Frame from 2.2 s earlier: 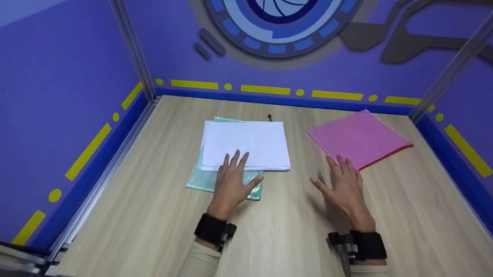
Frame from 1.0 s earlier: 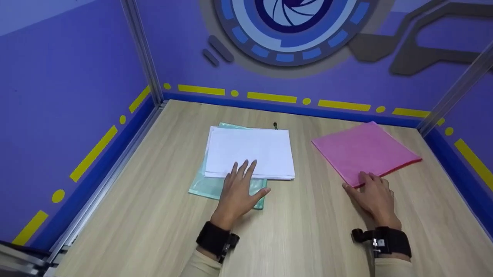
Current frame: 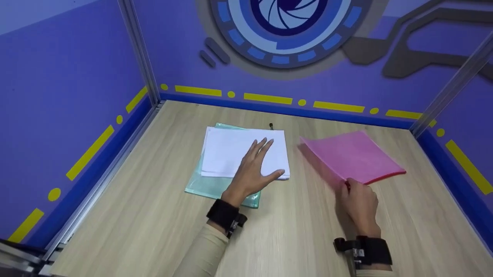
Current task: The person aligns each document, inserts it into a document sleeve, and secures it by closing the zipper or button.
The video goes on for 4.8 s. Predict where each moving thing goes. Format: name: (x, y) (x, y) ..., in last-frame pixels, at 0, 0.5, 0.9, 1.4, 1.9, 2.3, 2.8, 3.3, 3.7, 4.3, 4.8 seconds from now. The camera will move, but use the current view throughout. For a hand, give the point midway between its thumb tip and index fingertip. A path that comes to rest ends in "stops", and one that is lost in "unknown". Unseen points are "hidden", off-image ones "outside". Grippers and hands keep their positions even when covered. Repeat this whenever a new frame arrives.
pink document sleeve with red zipper: (353, 157) (318, 153) (299, 157) (295, 160) (293, 157) stops
left hand: (280, 158) (297, 172) (300, 183) (295, 187) stops
right hand: (346, 189) (322, 181) (303, 185) (294, 192) (294, 200) (299, 194) (300, 191) (302, 191) stops

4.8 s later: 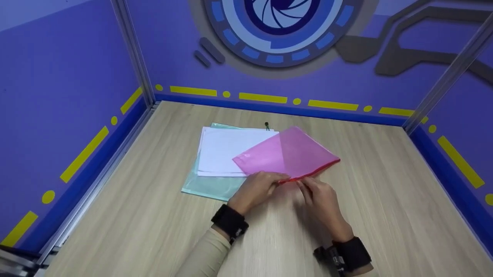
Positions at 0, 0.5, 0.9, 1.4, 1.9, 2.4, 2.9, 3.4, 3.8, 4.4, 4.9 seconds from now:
right hand: (301, 187) (301, 187) (301, 186) (302, 186) (304, 185) (305, 185) (304, 184) (307, 184) (307, 184) stops

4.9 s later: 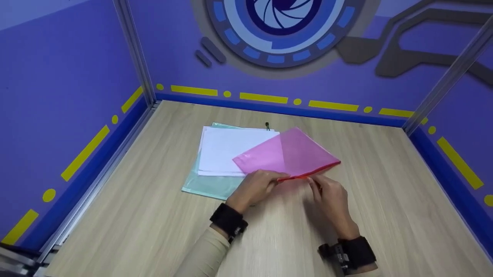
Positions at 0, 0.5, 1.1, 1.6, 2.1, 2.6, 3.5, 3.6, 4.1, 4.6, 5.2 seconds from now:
left hand: (289, 181) (288, 181) (286, 181) (287, 179) (284, 179) (283, 177) (280, 175) (280, 174) (279, 173) (277, 171) (275, 170)
right hand: (311, 183) (313, 183) (315, 184) (318, 184) (320, 184) (320, 183) (323, 183) (324, 183) stops

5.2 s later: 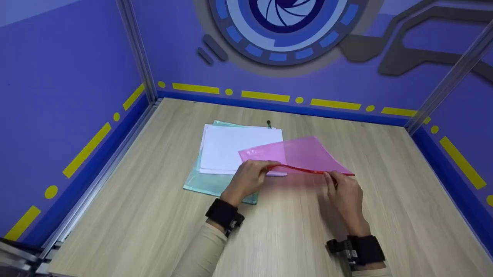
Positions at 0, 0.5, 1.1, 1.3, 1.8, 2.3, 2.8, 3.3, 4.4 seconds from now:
left hand: (277, 168) (277, 168) (277, 168) (276, 167) (275, 167) (274, 167) (273, 165) (272, 166) (267, 163)
right hand: (329, 180) (330, 180) (333, 179) (335, 179) (339, 178) (342, 178) (344, 177) (346, 176) (353, 175)

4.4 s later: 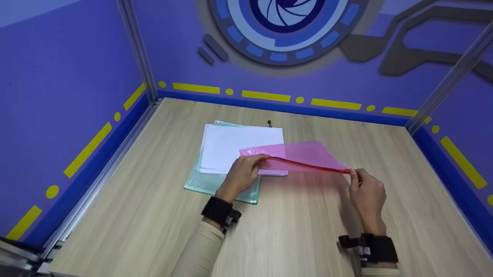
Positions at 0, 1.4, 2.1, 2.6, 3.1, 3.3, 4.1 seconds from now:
pink document sleeve with red zipper: (297, 155) (294, 154) (297, 151) (303, 159) (310, 161) (327, 161) (336, 143)
left hand: (268, 163) (256, 154) (262, 153) (288, 174) (291, 182) (296, 185) (299, 183)
right hand: (354, 175) (368, 174) (362, 171) (327, 175) (328, 177) (338, 172) (329, 173)

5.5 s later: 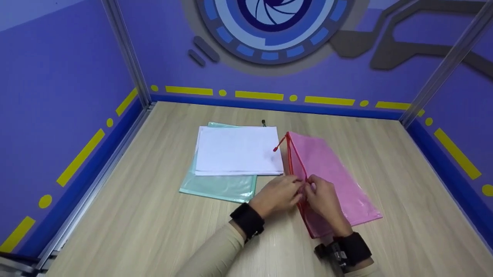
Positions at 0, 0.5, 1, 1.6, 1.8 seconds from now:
pink document sleeve with red zipper: (330, 182) (333, 189) (337, 190) (340, 191) hidden
right hand: (309, 187) (310, 180) (322, 177) (327, 173) unknown

